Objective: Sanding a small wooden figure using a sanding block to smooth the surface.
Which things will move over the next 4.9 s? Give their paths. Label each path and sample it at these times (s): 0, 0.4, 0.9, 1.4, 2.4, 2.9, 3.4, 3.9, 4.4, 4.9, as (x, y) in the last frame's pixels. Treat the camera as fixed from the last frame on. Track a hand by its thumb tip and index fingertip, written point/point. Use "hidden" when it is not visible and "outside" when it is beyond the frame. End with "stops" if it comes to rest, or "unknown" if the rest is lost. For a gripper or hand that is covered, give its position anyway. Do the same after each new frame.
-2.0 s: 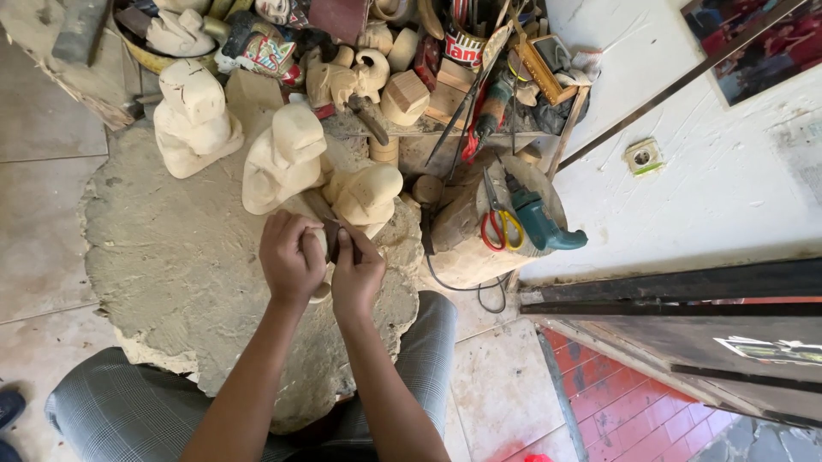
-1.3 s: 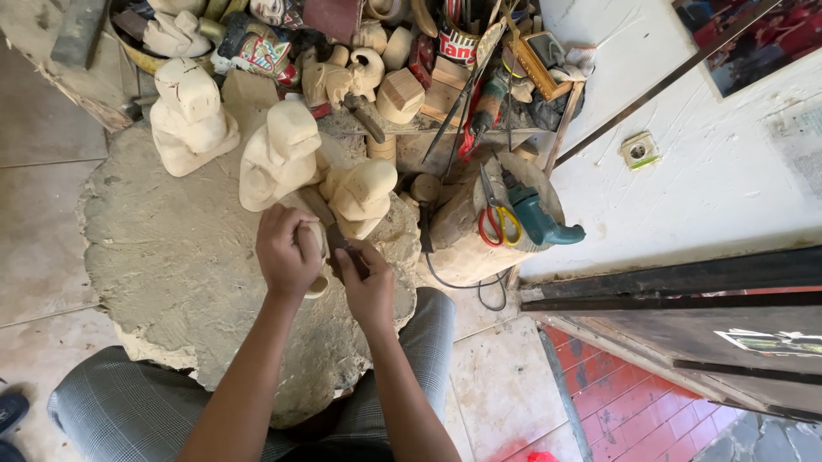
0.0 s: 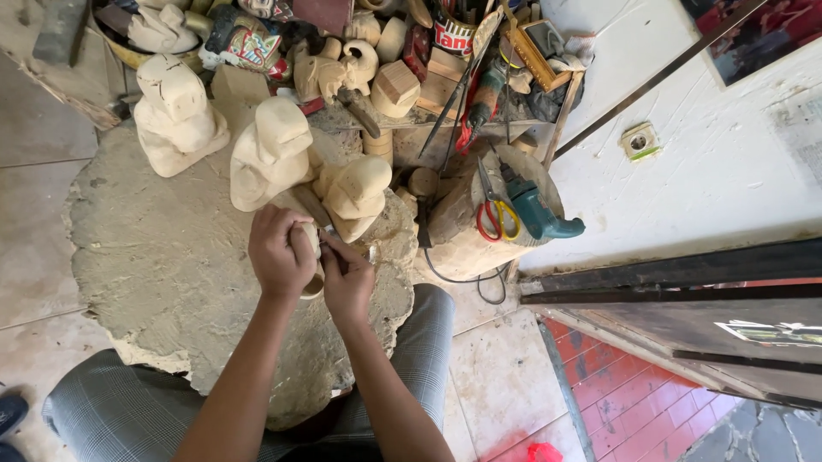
dark reddish-brown sanding block: (322, 253) (323, 249) (323, 261) (324, 269) (324, 251) (321, 252) (323, 258) (324, 264) (324, 272) (324, 272)

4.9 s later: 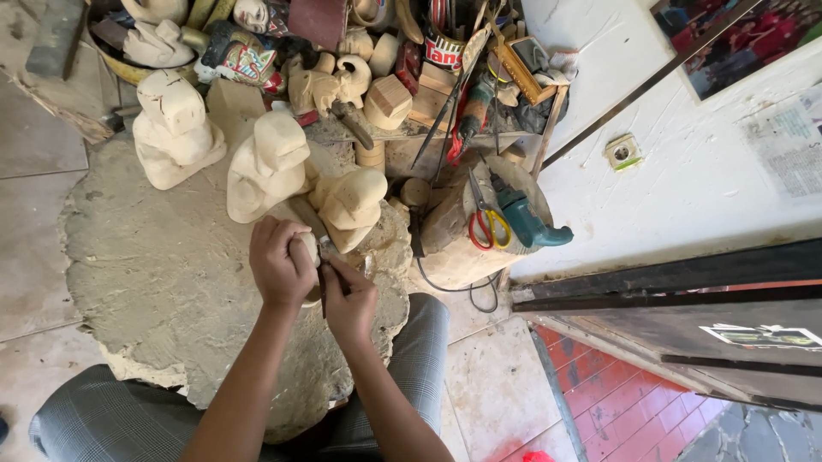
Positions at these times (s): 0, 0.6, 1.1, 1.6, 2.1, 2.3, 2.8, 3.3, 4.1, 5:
dark reddish-brown sanding block: (322, 282) (321, 264) (321, 260) (321, 272) (324, 284) (321, 267) (322, 266) (322, 283) (322, 270) (323, 280)
right hand: (324, 269)/(322, 254) (325, 252)/(325, 239) (322, 248)/(321, 235) (322, 259)/(322, 245) (327, 267)/(326, 253) (322, 255)/(322, 242) (324, 255)/(323, 241) (325, 263)/(322, 247) (326, 256)/(324, 242) (321, 262)/(320, 245)

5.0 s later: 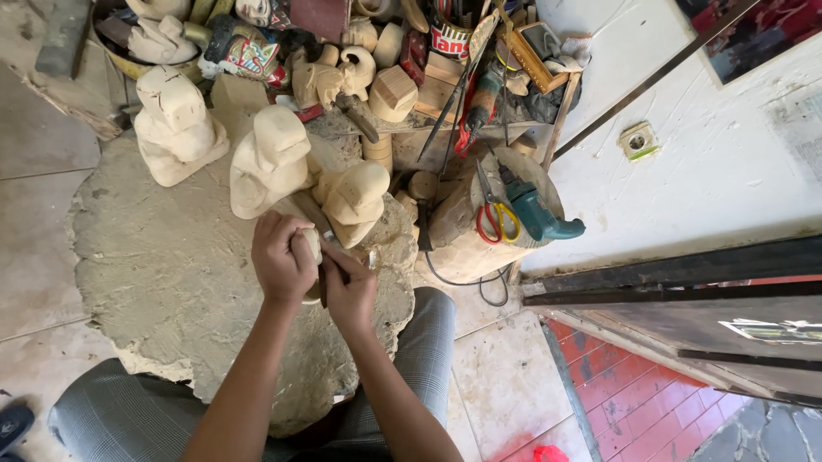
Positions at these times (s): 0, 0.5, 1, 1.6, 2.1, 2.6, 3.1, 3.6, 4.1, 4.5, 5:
small pale carved wooden figure: (311, 255) (312, 256) (312, 256) (311, 261) (259, 262) (251, 250) (256, 252) (260, 263) (286, 279) (303, 275) (280, 262)
dark reddish-brown sanding block: (324, 276) (328, 283) (330, 288) (351, 285) (300, 267) (276, 275) (278, 280) (288, 290) (328, 270) (325, 289) (303, 281)
left hand: (296, 231)/(311, 231) (298, 231)/(313, 231) (296, 230)/(312, 231) (298, 232)/(313, 234) (222, 215)/(250, 216) (249, 223)/(224, 186) (259, 241)/(249, 181) (260, 245)/(258, 193) (308, 276)/(289, 236) (297, 245)/(309, 247) (227, 217)/(262, 223)
right hand: (321, 259)/(320, 241) (328, 263)/(323, 247) (328, 268)/(324, 253) (353, 269)/(351, 253) (294, 269)/(294, 250) (274, 282)/(268, 262) (276, 289)/(269, 269) (289, 289)/(286, 273) (322, 275)/(316, 256) (327, 284)/(327, 261) (312, 287)/(306, 268)

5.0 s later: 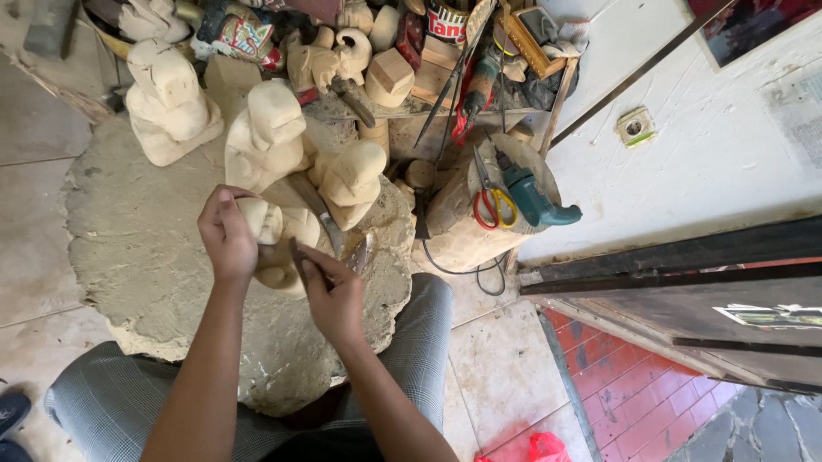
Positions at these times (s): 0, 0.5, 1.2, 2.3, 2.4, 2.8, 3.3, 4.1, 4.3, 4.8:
small pale carved wooden figure: (275, 240) (283, 239) (312, 242) stops
dark reddish-brown sanding block: (298, 258) (301, 242) (328, 257) (328, 244) (329, 240) (329, 256) (330, 235) (328, 235) (329, 231) (330, 240)
left hand: (220, 193)/(256, 201) (245, 208)/(275, 214) (290, 216)/(306, 219) (293, 220)/(304, 219) stops
right hand: (306, 264)/(301, 245) (309, 249)/(301, 228) (330, 258)/(329, 239) (336, 251)/(333, 232) (335, 241)/(333, 225) (332, 250)/(332, 236) (334, 242)/(327, 226) (331, 254)/(326, 237) (331, 250)/(327, 233) (331, 257)/(325, 242)

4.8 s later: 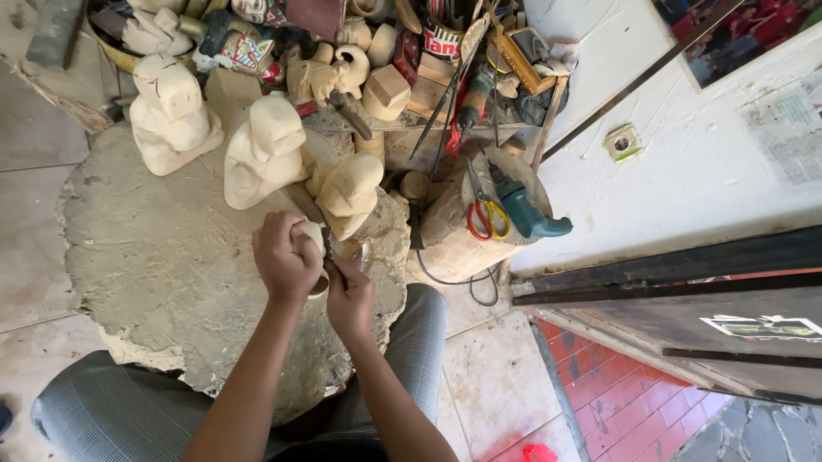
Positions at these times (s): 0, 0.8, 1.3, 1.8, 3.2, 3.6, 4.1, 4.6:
right hand: (329, 266)/(324, 250) (331, 252)/(327, 237) (322, 250)/(318, 232) (327, 259)/(320, 244) (332, 249)/(328, 233) (334, 240)/(325, 237) (328, 236)/(325, 226) (335, 241)/(329, 229)

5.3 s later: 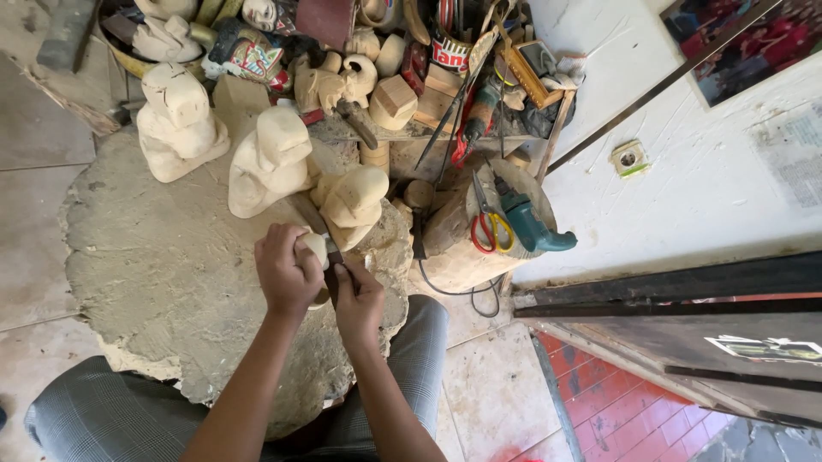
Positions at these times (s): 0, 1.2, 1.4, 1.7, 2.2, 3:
dark reddish-brown sanding block: (334, 267) (332, 265) (336, 266) (333, 270) (335, 264) (333, 248)
right hand: (344, 267)/(337, 256) (337, 262)/(334, 254) (341, 263)/(339, 255) (342, 266)/(338, 254) (341, 257)/(338, 247) (339, 245)/(337, 235)

